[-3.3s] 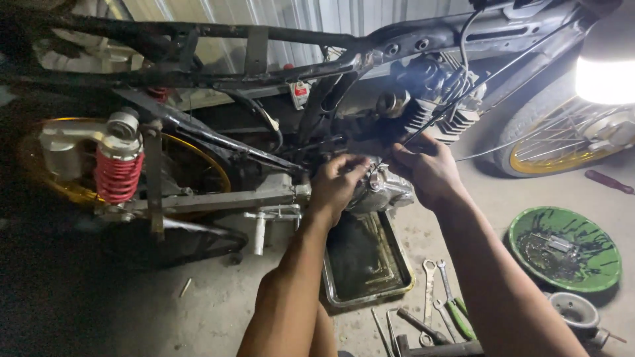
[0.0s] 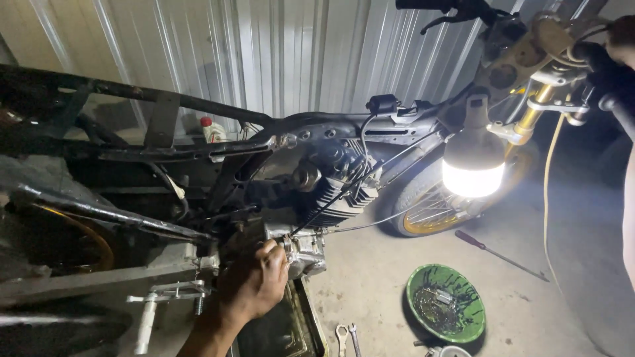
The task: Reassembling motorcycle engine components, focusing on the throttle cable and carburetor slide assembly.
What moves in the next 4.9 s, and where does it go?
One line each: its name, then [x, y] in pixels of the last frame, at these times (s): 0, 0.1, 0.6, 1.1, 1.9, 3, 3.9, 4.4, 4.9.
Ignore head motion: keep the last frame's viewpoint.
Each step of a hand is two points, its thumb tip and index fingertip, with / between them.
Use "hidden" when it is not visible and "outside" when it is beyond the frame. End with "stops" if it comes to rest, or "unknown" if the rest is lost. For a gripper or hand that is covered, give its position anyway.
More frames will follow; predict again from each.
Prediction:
round metal carburetor cap: hidden hidden hidden hidden [265, 262] [274, 264] [275, 258] [284, 262] [281, 256]
black throttle cable: [332, 201] [333, 199] [330, 184] [323, 195] [339, 192] stops
left hand: [285, 261]/[276, 264] [283, 260]/[272, 268] [274, 240]/[269, 244] [276, 255]/[276, 263] [258, 241]/[273, 239] [267, 241]/[277, 238] [264, 237]/[276, 236] [283, 242]/[282, 235] [300, 254]/[292, 238]

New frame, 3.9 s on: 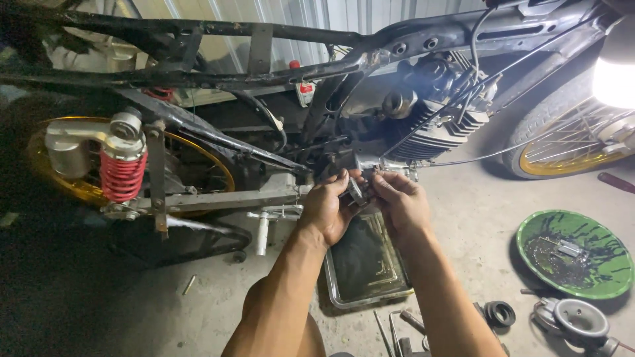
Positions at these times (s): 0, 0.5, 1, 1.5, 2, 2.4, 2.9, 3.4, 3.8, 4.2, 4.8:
round metal carburetor cap: [355, 190] [364, 193] [361, 186] [380, 204] [405, 203] [422, 197] [409, 199] [411, 205] [407, 198] [410, 205] [407, 198]
left hand: [345, 170]/[356, 170] [363, 174]/[362, 168] [380, 184]/[372, 169] [389, 176]/[386, 178] [401, 176]/[399, 179] [404, 182]/[400, 187] [389, 177]/[391, 185] [400, 185]/[395, 189] [395, 182]/[392, 186] [397, 187]/[396, 188] [392, 178]/[393, 182]
right hand: [376, 175]/[374, 173] [381, 174]/[380, 176] [384, 171]/[381, 173] [388, 185]/[392, 183] [387, 209]/[421, 191] [415, 206]/[432, 188] [397, 211]/[425, 184] [424, 192]/[422, 190] [399, 216]/[424, 182] [421, 198]/[411, 210] [393, 218]/[424, 182]

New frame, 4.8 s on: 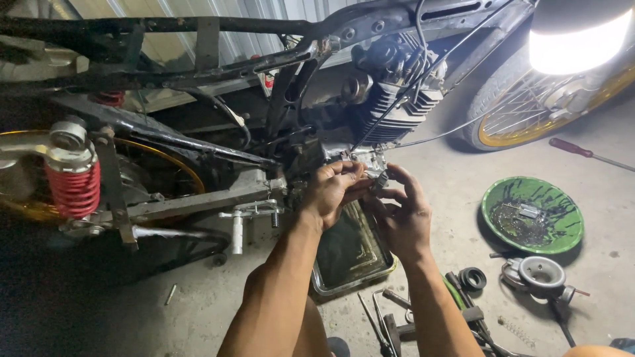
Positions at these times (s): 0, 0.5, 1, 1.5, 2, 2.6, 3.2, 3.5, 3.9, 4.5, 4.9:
round metal carburetor cap: [378, 182] [376, 179] [377, 182] [377, 188] [375, 183] [372, 186] [371, 196] [369, 198] [377, 193] [380, 193] [384, 195]
black throttle cable: [393, 108] [393, 109] [393, 109] [392, 111] [398, 112] [400, 114] [406, 119] [407, 118] [414, 118] [416, 121] [418, 123]
left hand: [362, 165]/[364, 168] [364, 168]/[363, 172] [364, 170]/[366, 178] [363, 174]/[364, 178] [361, 171]/[365, 176] [369, 175]/[366, 169] [377, 184]/[365, 172] [375, 178]/[370, 167] [379, 185]/[373, 160] [382, 179]/[382, 170] [385, 175]/[387, 173]
right hand: [366, 203]/[391, 166] [367, 201]/[388, 168] [379, 186]/[379, 180] [393, 177]/[379, 190] [374, 193]/[386, 174] [371, 195]/[376, 191] [376, 201]/[373, 203] [372, 202]/[368, 204] [368, 206]/[366, 206] [367, 209]/[365, 211] [366, 217]/[365, 212]

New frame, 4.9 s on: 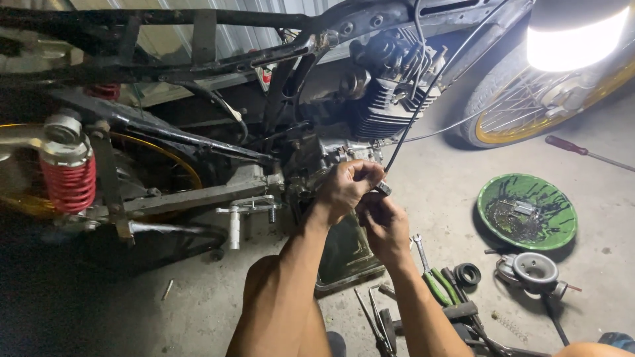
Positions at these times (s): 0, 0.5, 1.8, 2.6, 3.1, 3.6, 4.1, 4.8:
round metal carburetor cap: [380, 188] [376, 188] [373, 173] [373, 172] [374, 176] [378, 179] [377, 185] [373, 188]
black throttle cable: [415, 116] [412, 119] [415, 105] [415, 102] [413, 110] [420, 108] stops
left hand: [381, 168]/[383, 166] [382, 168]/[382, 160] [377, 177]/[376, 163] [386, 183]/[374, 158] [372, 170]/[360, 148] [377, 174]/[363, 156] [377, 170]/[377, 166] [371, 180]/[379, 177]
right hand: [362, 210]/[361, 205] [365, 212]/[362, 206] [378, 149]/[378, 158] [386, 142]/[382, 145] [375, 158]/[377, 144] [377, 160]/[381, 147] [388, 150]/[382, 151] [384, 155]/[385, 153]

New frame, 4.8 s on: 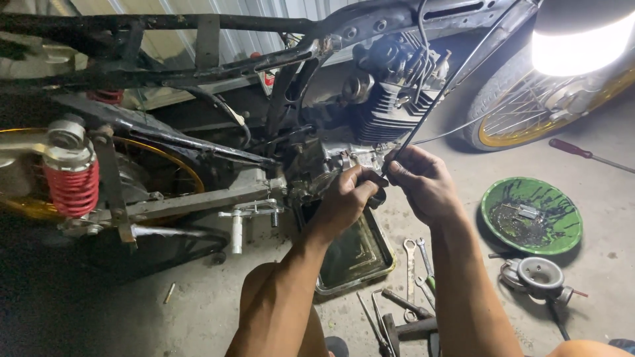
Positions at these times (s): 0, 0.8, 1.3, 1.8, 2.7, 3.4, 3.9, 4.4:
left hand: [374, 187]/[383, 184] [384, 181]/[390, 178] [384, 184]/[388, 181] [385, 181]/[387, 179] [385, 175]/[383, 164] [375, 172]/[373, 164] [379, 178]/[370, 168] [372, 198]/[367, 187]
right hand: [388, 162]/[389, 160] [385, 166]/[386, 165] [388, 168]/[388, 170] [387, 169]/[386, 163] [387, 169]/[385, 172] [392, 166]/[389, 173] [386, 168]/[385, 174] [384, 171]/[383, 177]

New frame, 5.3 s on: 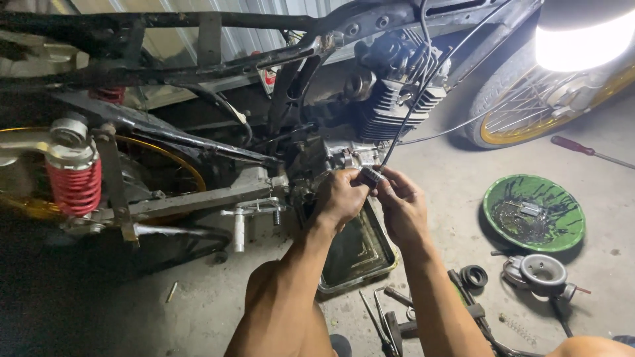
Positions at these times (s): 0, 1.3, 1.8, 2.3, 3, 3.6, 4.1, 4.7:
round metal carburetor cap: [369, 178] [377, 174] [384, 172] [382, 177] [382, 167] [379, 168] [386, 172] [388, 178]
thin wire coil spring: [517, 328] [517, 328] hidden hidden [397, 215] [395, 216] [391, 212] [398, 207]
left hand: [364, 190]/[371, 190] [376, 185]/[381, 182] [381, 181]/[388, 176] [379, 184]/[385, 176] [377, 179]/[384, 171] [376, 179]/[380, 175] [385, 182]/[388, 177] [382, 188]/[389, 183]
right hand: [380, 179]/[378, 166] [413, 196]/[408, 189] [495, 320]/[504, 305] [489, 279]/[501, 281] [414, 232]/[413, 228] [406, 234]/[401, 233] [403, 232]/[394, 234] [408, 226]/[402, 227]

